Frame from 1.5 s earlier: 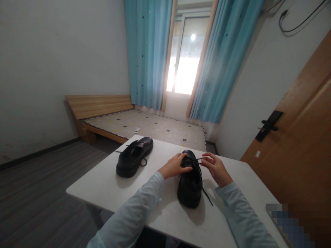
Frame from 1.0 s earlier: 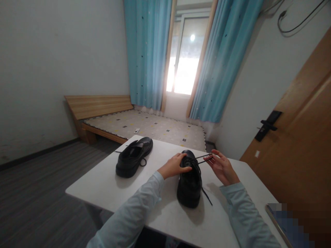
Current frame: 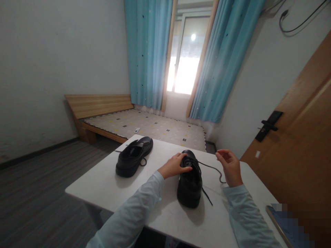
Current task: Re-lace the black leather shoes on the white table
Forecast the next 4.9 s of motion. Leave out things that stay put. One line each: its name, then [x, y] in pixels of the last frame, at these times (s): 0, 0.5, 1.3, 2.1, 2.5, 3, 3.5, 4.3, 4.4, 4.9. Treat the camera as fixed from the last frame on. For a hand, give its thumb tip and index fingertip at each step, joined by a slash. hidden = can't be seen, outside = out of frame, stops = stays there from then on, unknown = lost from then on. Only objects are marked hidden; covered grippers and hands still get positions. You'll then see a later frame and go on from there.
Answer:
black shoelace: [207, 166] [207, 166] [190, 160] [190, 160] [190, 160] [190, 160] [189, 159] [187, 158] [187, 158] [184, 157]
left hand: [192, 169]/[188, 155] [190, 164]/[188, 155] [188, 160]/[187, 160] [190, 161]/[187, 159] [188, 159]/[187, 159] [189, 159]/[188, 160] [187, 158]/[184, 154] [183, 157]/[184, 156] [183, 158]/[184, 157] [180, 159]/[182, 155]
right hand: [216, 153]/[218, 152] [195, 170]/[194, 158] stops

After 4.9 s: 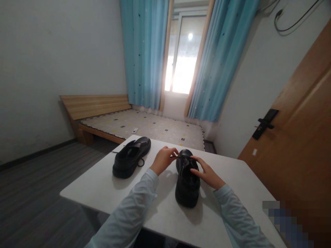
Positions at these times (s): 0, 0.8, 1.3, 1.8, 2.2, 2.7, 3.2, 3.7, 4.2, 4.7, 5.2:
black shoelace: [182, 157] [177, 152] [189, 159] [193, 160] [194, 160] [195, 160] [196, 159] [200, 158] [203, 159] [207, 159] [202, 166]
left hand: [177, 158]/[179, 155] [168, 150]/[173, 146] [173, 149]/[175, 149] [183, 156]/[182, 158] [188, 164]/[184, 161] [188, 169]/[186, 154] [189, 169]/[186, 155] [188, 169]/[186, 155] [187, 169]/[185, 155] [188, 166]/[185, 154] [182, 158]/[184, 157]
right hand: [192, 169]/[190, 157] [192, 169]/[191, 157] [198, 161]/[194, 160] [195, 162]/[195, 162] [194, 161]/[196, 163] [195, 158]/[197, 161] [198, 159]/[200, 154] [209, 155]/[210, 151] [221, 153]/[223, 149] [215, 154]/[217, 152] [209, 169]/[202, 159]

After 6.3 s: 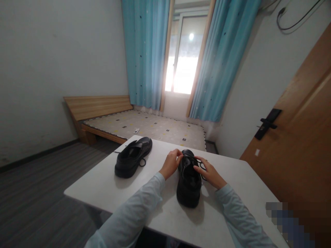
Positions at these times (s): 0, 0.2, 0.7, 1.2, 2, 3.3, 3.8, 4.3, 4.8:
black shoelace: [188, 157] [188, 157] [189, 157] [188, 157] [181, 151] [193, 160] [194, 161] [204, 160] [209, 162]
left hand: [182, 156]/[182, 157] [184, 156]/[183, 157] [185, 156]/[185, 157] [185, 158]/[183, 155] [175, 144]/[174, 150] [188, 161]/[191, 163] [187, 155]/[188, 159] [183, 156]/[185, 152] [182, 158]/[184, 156]
right hand: [194, 166]/[193, 157] [194, 166]/[193, 157] [194, 166]/[193, 158] [195, 167]/[194, 158] [195, 167]/[194, 158] [196, 166]/[196, 162] [196, 167]/[193, 166] [218, 153]/[216, 150] [223, 155]/[223, 152]

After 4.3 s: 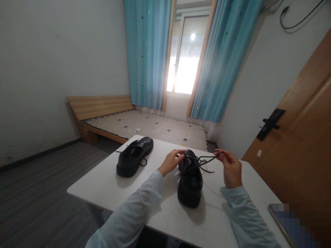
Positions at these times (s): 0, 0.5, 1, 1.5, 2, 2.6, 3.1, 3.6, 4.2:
black shoelace: [205, 161] [210, 163] [200, 164] [185, 155] [183, 151] [181, 147] [174, 149] [168, 149] [160, 149]
left hand: [184, 156]/[186, 152] [183, 158]/[185, 156] [183, 158]/[183, 157] [182, 155]/[181, 155] [179, 150]/[178, 151] [170, 141]/[169, 142] [161, 136]/[161, 137] [152, 132]/[151, 135] [135, 130]/[134, 135]
right hand: [220, 153]/[217, 150] [225, 156]/[224, 152] [204, 161]/[200, 155] [195, 168]/[194, 155] stops

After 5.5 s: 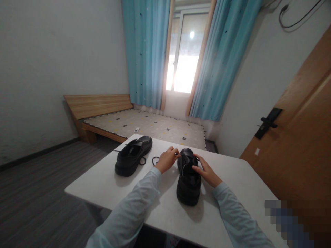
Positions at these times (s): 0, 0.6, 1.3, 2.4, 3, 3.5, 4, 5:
black shoelace: [156, 161] [170, 152] [160, 148] [143, 160] [151, 158] stops
left hand: [180, 156]/[179, 156] [171, 145]/[171, 148] [157, 135]/[157, 141] [158, 155]/[157, 153] [184, 157]/[186, 155] [195, 165]/[196, 165] [195, 170]/[195, 171] [198, 176]/[196, 175]

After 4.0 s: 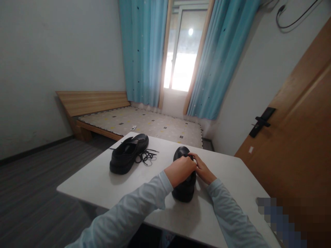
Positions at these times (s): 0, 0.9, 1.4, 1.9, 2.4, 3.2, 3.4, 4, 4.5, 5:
black insole: hidden hidden hidden hidden hidden hidden hidden hidden [189, 175] [189, 165]
left hand: [190, 168]/[189, 169] [192, 173]/[191, 173] [191, 175]/[190, 174] [191, 170]/[190, 169] [192, 165]/[191, 163] [191, 168]/[194, 165] [192, 172]/[192, 164] [192, 166]/[194, 166] [194, 169]/[195, 168] [188, 154]/[192, 155]

